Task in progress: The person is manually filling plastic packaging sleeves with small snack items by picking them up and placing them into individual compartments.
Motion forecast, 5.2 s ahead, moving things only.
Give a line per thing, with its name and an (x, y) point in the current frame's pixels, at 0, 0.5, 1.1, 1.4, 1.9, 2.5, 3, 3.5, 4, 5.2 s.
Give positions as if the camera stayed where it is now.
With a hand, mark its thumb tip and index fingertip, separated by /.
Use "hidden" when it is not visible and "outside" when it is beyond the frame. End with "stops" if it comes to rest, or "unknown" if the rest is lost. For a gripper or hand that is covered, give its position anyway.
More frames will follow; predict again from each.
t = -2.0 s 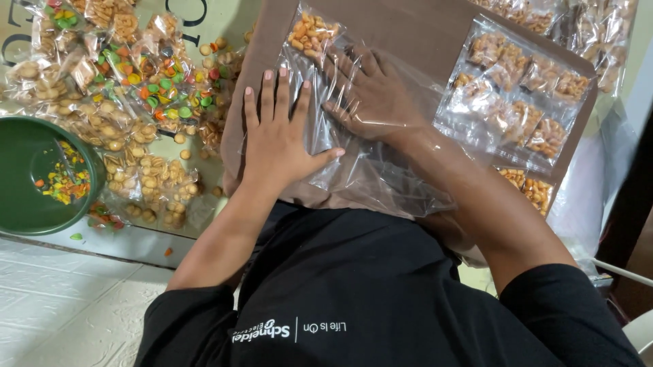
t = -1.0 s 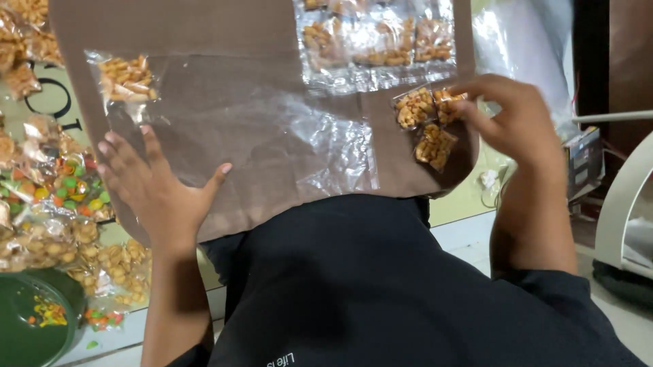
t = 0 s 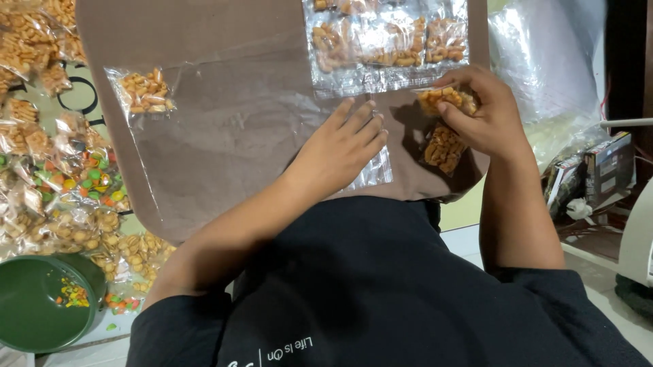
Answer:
large clear plastic sleeve: (250, 138) (253, 143) (212, 151) (210, 154) (193, 156) (203, 156) (251, 138) (252, 135) (252, 135) (197, 157)
small orange snack packet: (441, 100) (385, 142) (289, 102) (240, 127) (166, 142) (154, 130) stops
small orange snack packet: (467, 102) (467, 102) (467, 102) (467, 102) (467, 102) (467, 102) (467, 102) (465, 108) (480, 93) (241, 159)
left hand: (360, 149)/(382, 134) (375, 150)/(370, 152) (351, 175)/(355, 172) (364, 181)/(364, 171) (349, 194)/(356, 178) (347, 192)/(348, 186) (360, 152)/(360, 159) (359, 155)/(354, 167) (356, 159)/(352, 172) (337, 198)/(352, 178)
right hand: (441, 103)/(439, 82) (376, 128)/(380, 118) (319, 144)/(298, 113) (267, 162)/(240, 128) (206, 173)/(162, 143) (236, 163)/(198, 129) (475, 113)/(483, 97) (465, 119)/(482, 101) (475, 104)/(500, 79) (270, 182)/(241, 168)

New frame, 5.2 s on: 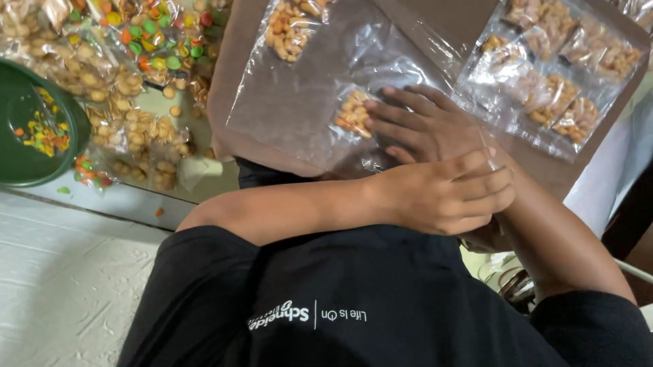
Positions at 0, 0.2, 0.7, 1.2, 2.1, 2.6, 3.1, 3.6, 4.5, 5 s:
large clear plastic sleeve: (362, 92) (356, 93) (349, 89) (360, 89) (418, 101) (369, 99) (335, 88) (422, 107) stops
small orange snack packet: (309, 4) (309, 4) (309, 4) (309, 4) (309, 4) (309, 4) (309, 4) (379, 2) outside outside
small orange snack packet: (289, 36) (289, 36) (289, 36) (289, 36) (289, 36) (289, 36) (289, 36) (347, 34) (349, 28) (349, 28)
small orange snack packet: (356, 113) (312, 111) (267, 77) (269, 71) (269, 71) (269, 71) (269, 71) (327, 78) (304, 70) (304, 70)
small orange snack packet: hidden hidden hidden hidden (542, 202) (419, 139) (313, 100) (396, 91) (373, 94) (374, 100)
left hand: (495, 215)/(499, 201) (490, 219)/(496, 207) (488, 224)/(484, 214) (485, 207)/(488, 200) (507, 193)/(494, 193) (497, 205)/(495, 200) (492, 199)/(487, 199) (343, 107)/(335, 44) (338, 136)/(319, 56) (332, 134)/(311, 96)
right hand: (387, 154)/(367, 124) (344, 145)/(319, 118) (298, 136)/(272, 86) (398, 159)/(382, 125) (512, 216)/(546, 183) (429, 152)/(429, 109) (345, 109)/(320, 99) (409, 105)/(404, 85) (387, 117)/(376, 95) (397, 111)/(384, 101)

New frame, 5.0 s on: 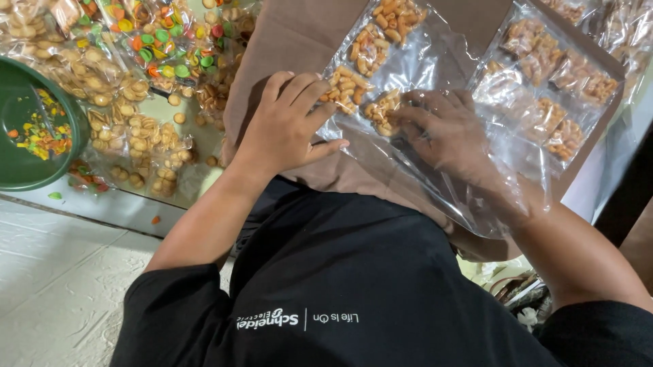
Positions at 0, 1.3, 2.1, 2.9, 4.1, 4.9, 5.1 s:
large clear plastic sleeve: (434, 117) (432, 115) (424, 122) (401, 96) (392, 84) stops
small orange snack packet: (385, 112) (344, 114) (314, 110) stops
left hand: (349, 143)/(329, 106) (345, 140)/(345, 91) (350, 164)/(366, 96) (390, 139)/(384, 55) outside (194, 4)/outside outside
right hand: (405, 123)/(393, 114) (361, 127)/(368, 120) (412, 171)/(401, 129) (432, 186)/(458, 153) (418, 171)/(425, 142) (419, 165)/(427, 138) (419, 164)/(427, 137)

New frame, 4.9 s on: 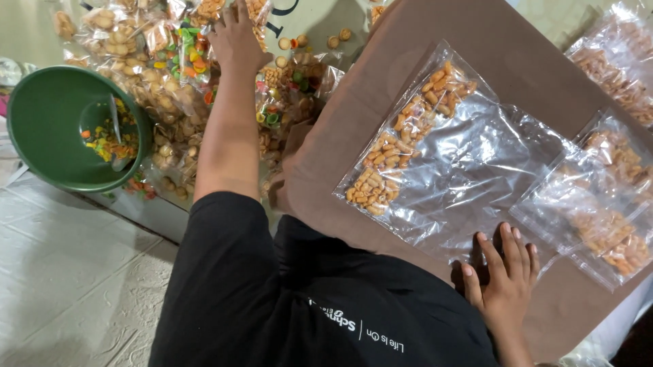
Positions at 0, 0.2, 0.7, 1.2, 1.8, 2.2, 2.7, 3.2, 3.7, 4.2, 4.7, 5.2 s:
small orange snack packet: hidden hidden hidden hidden (412, 179) (475, 323) (484, 334) (474, 297) (496, 317) (494, 310) (547, 336) (549, 337)
small orange snack packet: hidden hidden hidden hidden (438, 171) (524, 328) (536, 339) (532, 298) (567, 321) (603, 332) outside outside
small orange snack packet: hidden hidden hidden hidden (432, 139) (511, 283) (525, 293) (568, 307) (566, 290) stops
left hand: (270, 51)/(240, 1) (268, 40)/(256, 2) (280, 33)/outside outside (406, 171)/(424, 135) (496, 303)/(525, 274) (501, 318)/(521, 280) (499, 276)/(510, 255) (524, 290)/(529, 273) (505, 283)/(530, 262) (538, 326)/(585, 301) (519, 333)/(535, 316)
right hand: (468, 263)/(481, 236) (468, 261)/(480, 235) (468, 259)/(480, 234) (469, 260)/(482, 235) (489, 292)/(503, 271) (522, 292)/(525, 278) (535, 309)/(537, 297) (585, 315)/(586, 307) (533, 332)/(550, 324) (606, 319)/outside (509, 325)/(509, 314) (513, 326)/(522, 309)

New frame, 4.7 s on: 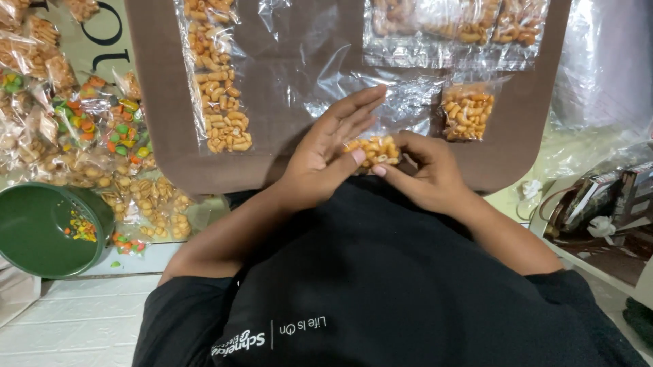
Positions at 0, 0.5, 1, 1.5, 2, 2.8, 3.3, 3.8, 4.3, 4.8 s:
large clear plastic sleeve: (308, 71) (308, 71) (308, 71) (308, 71) (297, 74) (271, 72) (265, 68) (280, 67) (283, 64) (310, 68)
small orange snack packet: (372, 152) (393, 153) (490, 114) (563, 96) (456, 87) (317, 36) (288, 40) (251, 4) outside outside
left hand: (364, 149)/(373, 96) (374, 166)/(379, 142) (407, 110)/(433, 103) (413, 109)/(414, 115) (409, 129)/(403, 130) (355, 133)/(365, 129) (347, 133)/(349, 134) (369, 137)/(375, 138) (371, 124)/(380, 126) (401, 118)/(396, 40)
right hand: (375, 166)/(377, 156) (392, 164)/(393, 143) (488, 128)/(507, 114) (561, 108)/(584, 92) (454, 116)/(461, 82) (335, 87)/(315, 29) (312, 86)/(298, 60) (282, 81)/(254, 27) (328, 86)/(302, 37) (548, 83)/(549, 72)

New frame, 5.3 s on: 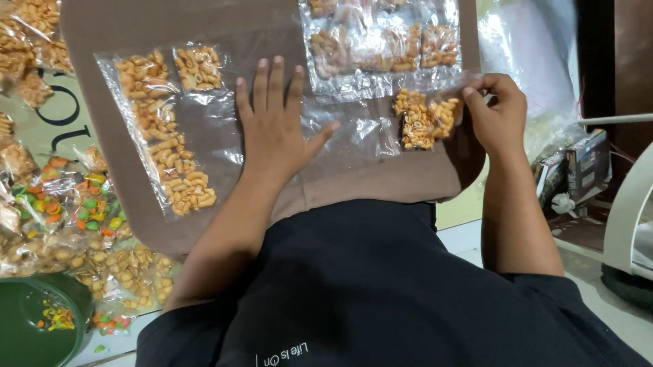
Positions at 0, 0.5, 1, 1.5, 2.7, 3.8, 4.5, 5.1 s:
small orange snack packet: (441, 116) (389, 130) (352, 115) (349, 107) (332, 129) (332, 136) (326, 136) (336, 138)
left hand: (336, 123)/(300, 67) (358, 166)/(352, 118) (335, 131)/(332, 116) (318, 115)/(319, 107) (310, 108)/(319, 99) (318, 114)/(324, 109) (322, 117)/(318, 120) (321, 115)/(325, 115)
right hand: (471, 89)/(475, 89) (417, 94)/(425, 91) (363, 88)/(361, 84) (378, 73)/(370, 73) (342, 104)/(344, 108) (345, 105)/(339, 103) (341, 112)/(341, 107) (347, 109)/(343, 100)

